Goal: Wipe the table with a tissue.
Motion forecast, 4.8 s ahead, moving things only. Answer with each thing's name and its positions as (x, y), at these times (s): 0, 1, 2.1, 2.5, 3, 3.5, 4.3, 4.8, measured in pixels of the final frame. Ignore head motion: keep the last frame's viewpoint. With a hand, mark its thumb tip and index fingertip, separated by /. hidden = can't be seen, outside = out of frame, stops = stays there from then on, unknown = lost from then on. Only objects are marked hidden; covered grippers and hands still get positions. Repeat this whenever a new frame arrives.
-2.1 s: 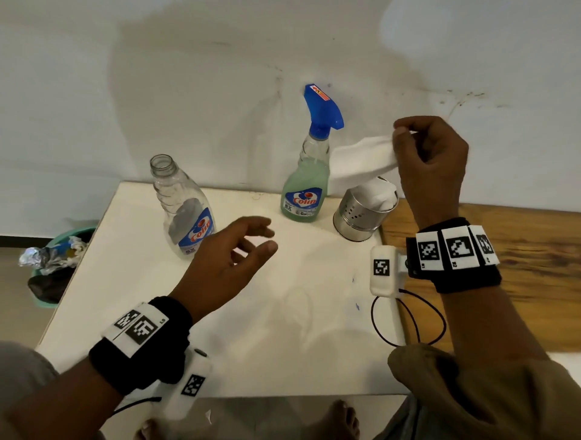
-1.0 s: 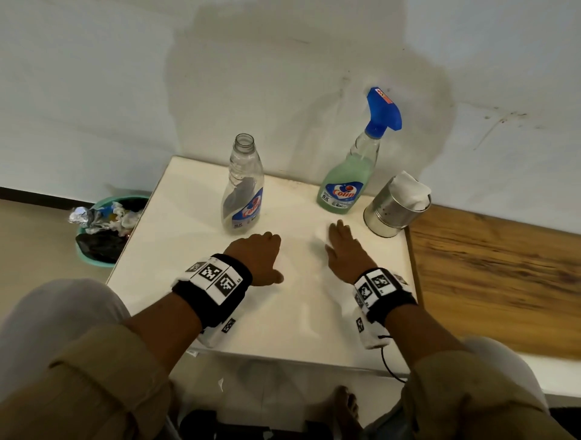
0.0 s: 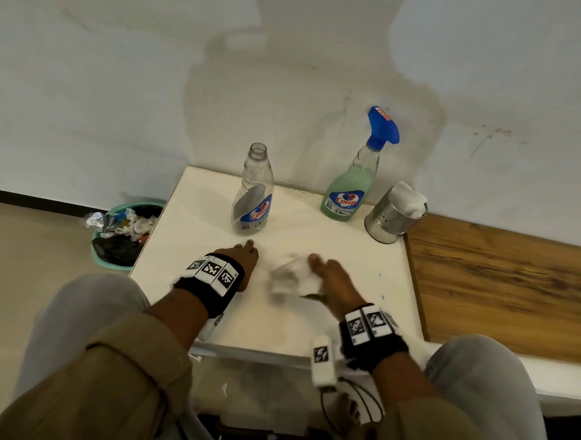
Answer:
white paper tissue: (294, 277) (261, 258) (285, 273) (313, 253) (308, 258) (315, 258) (249, 302) (237, 316)
left hand: (233, 281)/(254, 247) (225, 261)/(223, 255) (216, 234)/(218, 220) (228, 238)/(223, 225) (239, 240)/(227, 224) (247, 241)/(229, 224) (253, 240)/(234, 226) (249, 243)/(228, 232)
right hand: (315, 253)/(311, 264) (220, 294)/(232, 258) (284, 260)/(295, 257) (295, 265)/(323, 242) (309, 260)/(317, 239) (326, 272)/(322, 252) (251, 316)/(253, 282) (239, 327)/(242, 292)

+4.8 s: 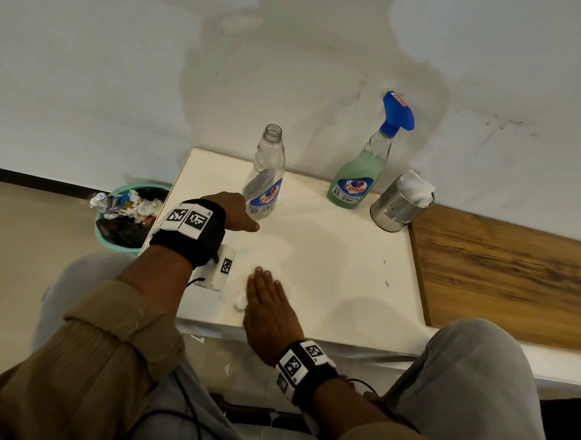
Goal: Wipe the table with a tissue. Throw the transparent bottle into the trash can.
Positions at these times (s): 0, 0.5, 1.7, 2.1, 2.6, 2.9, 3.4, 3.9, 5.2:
white paper tissue: (243, 298) (242, 266) (137, 215) stops
transparent uncapped bottle: (265, 176) (265, 176) (265, 176) (265, 176) (265, 176) (265, 176) (265, 176) (265, 176) (102, 172)
left hand: (259, 226)/(237, 216) (254, 268)/(251, 265) (142, 184)/(140, 184) (205, 191)/(198, 193) (282, 258)/(287, 257) (248, 276)/(277, 249) (258, 276)/(262, 248) (263, 251)/(254, 228) (62, 157)/(49, 170)
right hand: (248, 308)/(251, 275) (256, 255)/(254, 267) (288, 268)/(275, 267) (291, 270)/(279, 270) (319, 268)/(307, 263) (329, 278)/(316, 272) (331, 286)/(328, 283) (330, 296)/(325, 280) (236, 206)/(223, 199)

